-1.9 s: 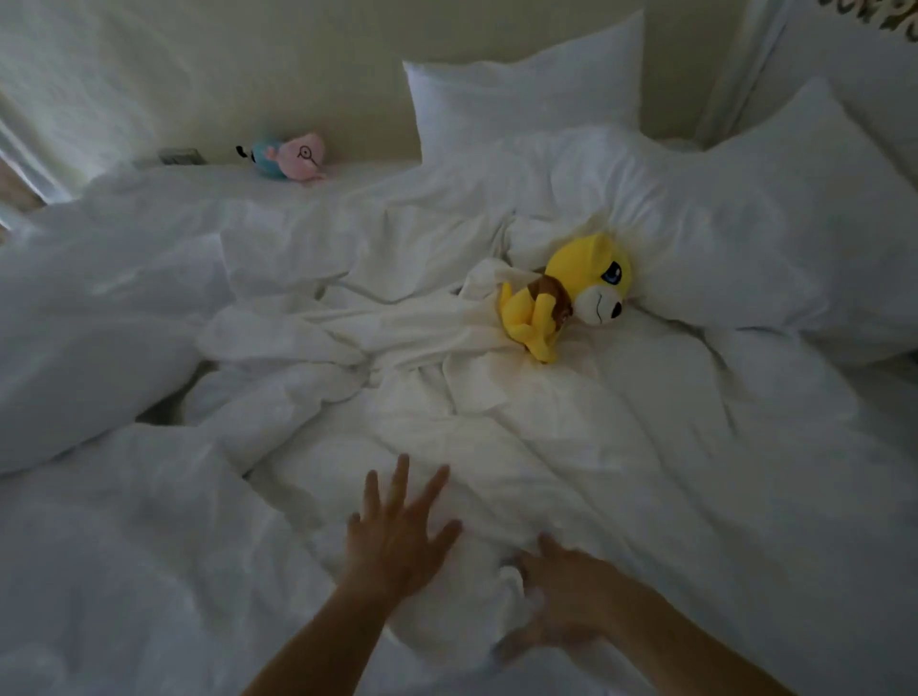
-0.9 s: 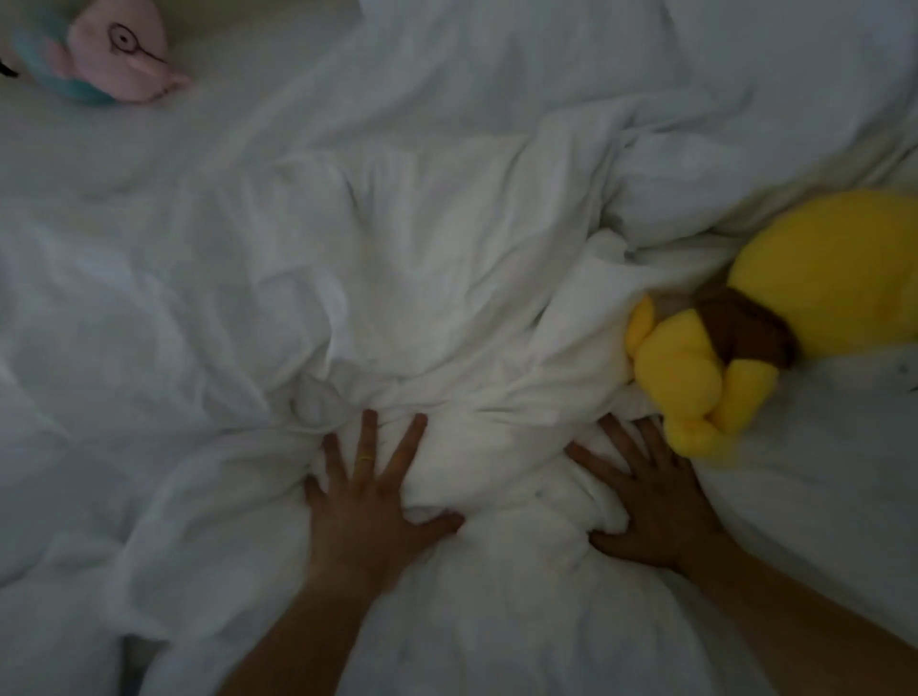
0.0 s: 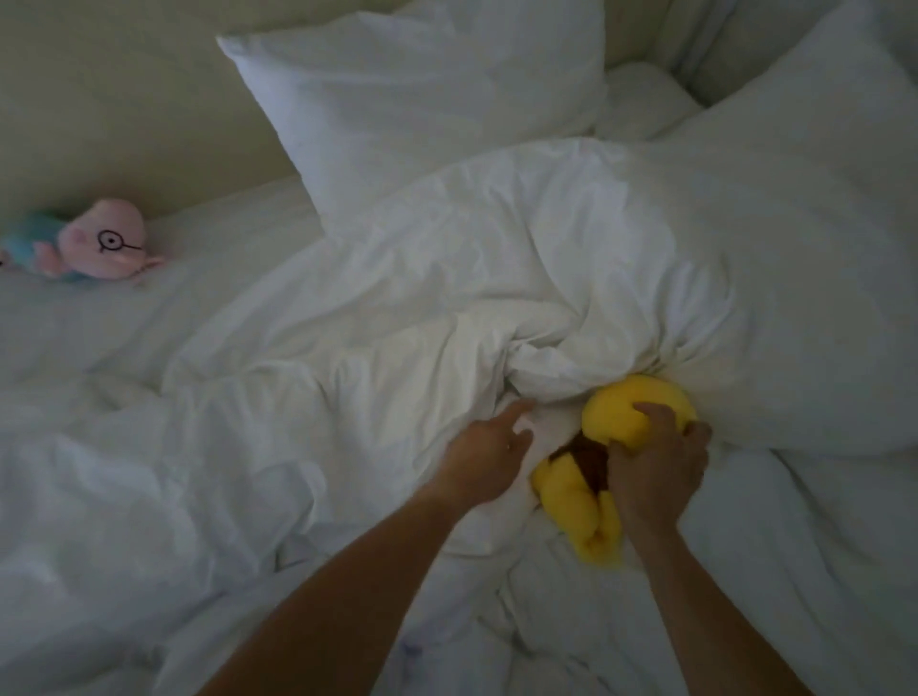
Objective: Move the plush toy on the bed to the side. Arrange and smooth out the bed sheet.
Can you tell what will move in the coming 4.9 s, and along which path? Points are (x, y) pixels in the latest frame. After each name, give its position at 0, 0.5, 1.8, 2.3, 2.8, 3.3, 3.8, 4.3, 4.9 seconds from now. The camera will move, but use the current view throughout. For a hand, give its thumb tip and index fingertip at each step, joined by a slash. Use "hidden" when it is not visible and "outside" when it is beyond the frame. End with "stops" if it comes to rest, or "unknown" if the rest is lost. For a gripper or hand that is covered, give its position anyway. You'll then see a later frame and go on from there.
yellow plush toy: (610, 459) (208, 393) (702, 451) (784, 542) hidden hidden hidden hidden hidden
pink and blue pig plush: (79, 244) (79, 244) (605, 381) (628, 441) hidden hidden hidden hidden hidden
white bed sheet: (402, 416) (402, 416) (402, 416) (402, 416) (402, 416) outside outside outside outside
left hand: (529, 430)/(531, 398) (104, 340)/(102, 315) (652, 369)/(608, 282) (499, 440)/(485, 377) outside outside outside outside outside
right hand: (609, 449)/(639, 411) (151, 398)/(177, 326) (681, 386)/(767, 342) (610, 428)/(632, 368) (7, 491)/(23, 454) outside (18, 403)/(5, 317) outside outside

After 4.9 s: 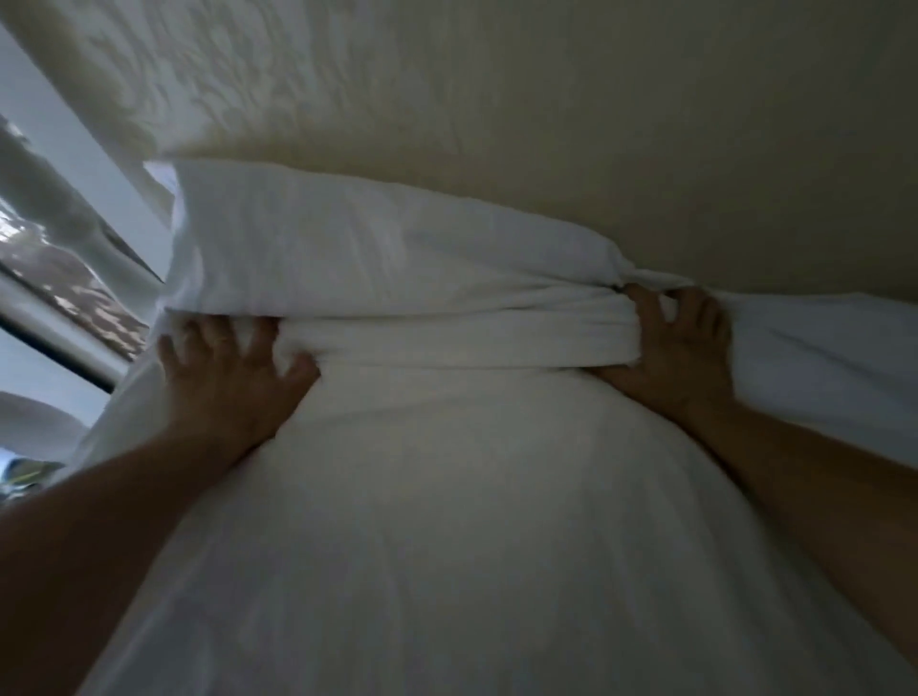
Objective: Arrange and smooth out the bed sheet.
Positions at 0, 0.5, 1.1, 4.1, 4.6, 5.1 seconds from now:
white bed sheet: (445, 459) (473, 503) (471, 480) hidden hidden hidden
left hand: (310, 362)/(258, 321) (452, 525)/(414, 432) (451, 514)/(416, 417) unknown
right hand: (588, 362)/(630, 290) (579, 365)/(594, 252) (524, 615)/(536, 473) unknown

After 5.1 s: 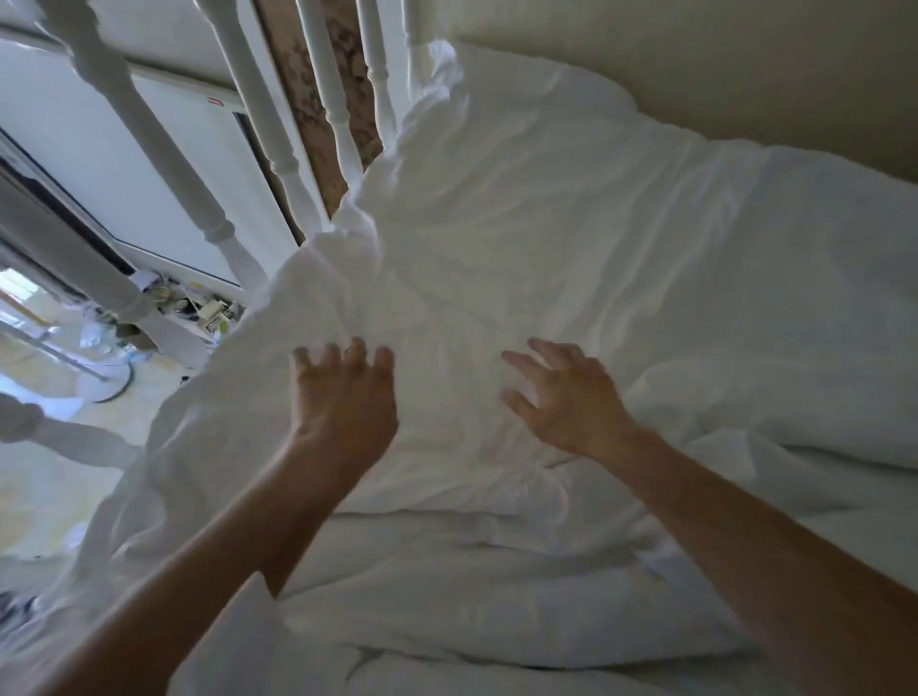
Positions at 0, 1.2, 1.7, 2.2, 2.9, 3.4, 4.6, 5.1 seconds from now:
white bed sheet: (488, 387) (834, 273) (889, 230) (908, 257) outside outside outside outside
white pillow: hidden outside outside outside outside outside (893, 284) hidden
left hand: (383, 388)/(385, 353) (787, 283)/(782, 250) (868, 207)/(859, 186) (835, 237)/(834, 207) outside outside outside outside
right hand: (492, 389)/(504, 350) (908, 239)/outside outside outside outside outside outside outside

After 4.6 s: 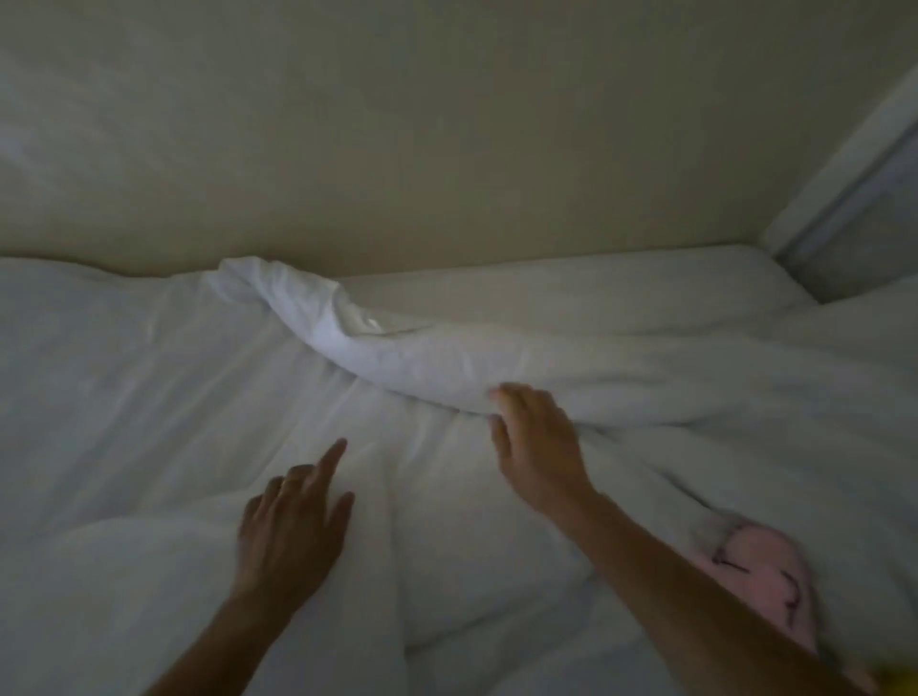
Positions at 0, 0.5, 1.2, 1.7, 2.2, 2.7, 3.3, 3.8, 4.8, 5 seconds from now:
white bed sheet: (445, 488) (521, 425) (529, 334) (514, 346) (373, 366) (372, 372) (641, 378) (667, 354) (651, 394) (651, 394)
white pillow: (875, 319) (875, 319) (875, 319) (875, 319) (875, 319) (875, 319) (875, 319) (875, 319) outside outside
left hand: (351, 491)/(339, 439) (473, 385)/(459, 345) (502, 298)/(497, 276) (504, 291)/(498, 270) (297, 310)/(294, 287) (308, 309)/(287, 302) (636, 345)/(635, 320) (630, 348)/(614, 328) (738, 325)/(675, 307) outside
right hand: (497, 423)/(492, 392) (613, 388)/(601, 345) (574, 295)/(589, 266) (518, 313)/(520, 292) (412, 304)/(425, 276) (376, 339)/(393, 302) (656, 376)/(674, 350) (735, 308)/(767, 290) outside outside

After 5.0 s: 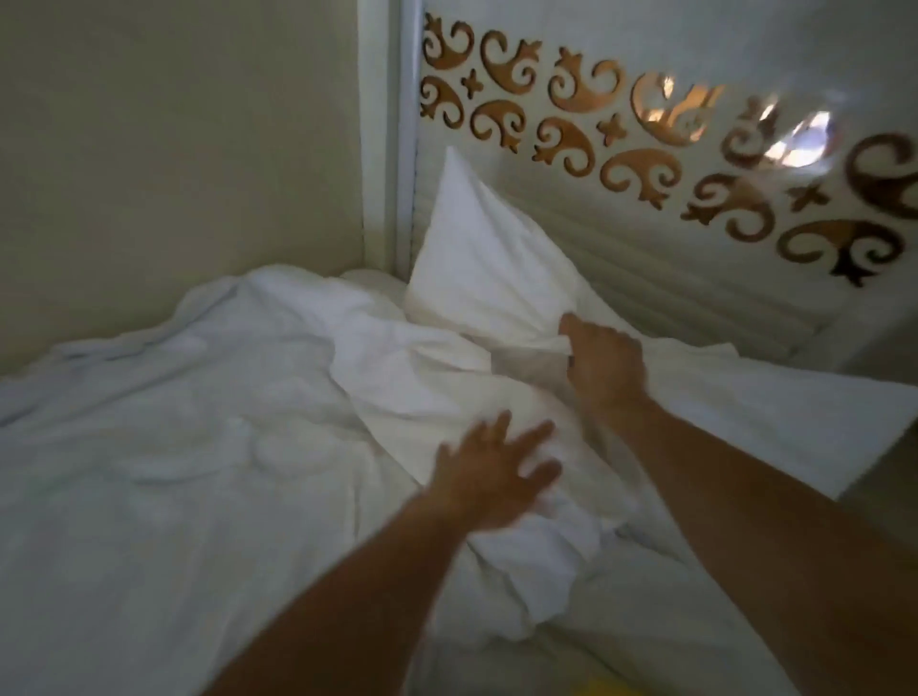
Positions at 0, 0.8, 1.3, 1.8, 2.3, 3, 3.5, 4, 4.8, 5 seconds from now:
white bed sheet: (301, 474) (301, 474) (301, 474) (301, 474) (277, 409) (302, 377) (304, 377) (305, 377) (347, 390) (386, 386)
white pillow: (631, 359) hidden hidden outside hidden hidden hidden hidden hidden hidden

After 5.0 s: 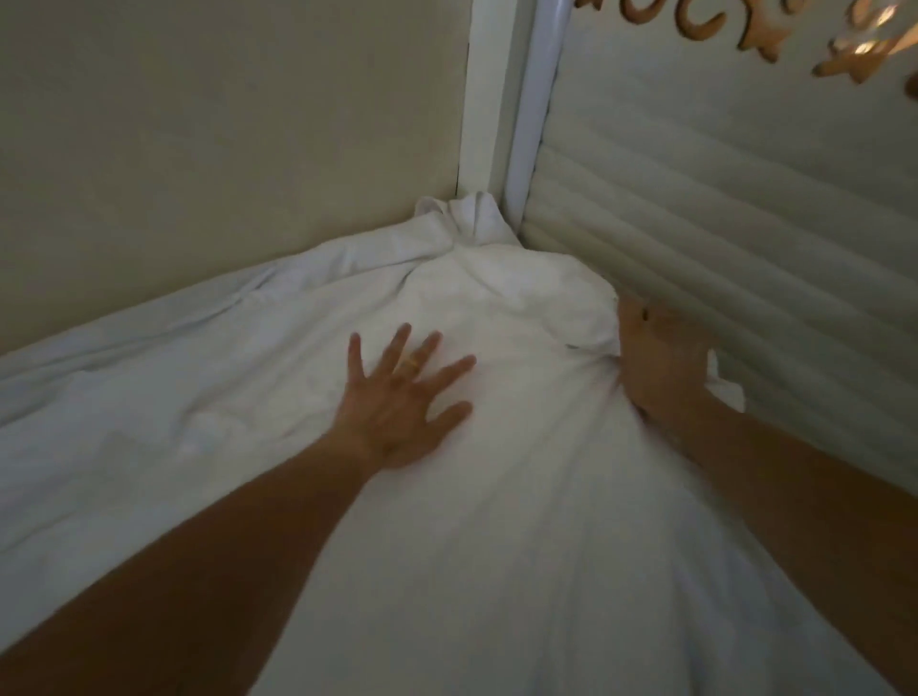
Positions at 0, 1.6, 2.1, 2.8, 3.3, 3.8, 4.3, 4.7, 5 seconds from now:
white bed sheet: (473, 474) (488, 415) (479, 408) (548, 531) (613, 594) (636, 626) (623, 578) (578, 567) (642, 639)
left hand: (465, 395)/(463, 347) (479, 254)/(483, 194) (517, 224)/(507, 189) (590, 459)/(571, 407) (742, 637)/(747, 558) (712, 615)/(724, 541) (803, 690)/(761, 594) outside/(600, 645) outside/(595, 635)
right hand: (647, 334)/(642, 325) (644, 401)/(662, 398) (640, 408)/(655, 406) outside outside outside outside outside outside

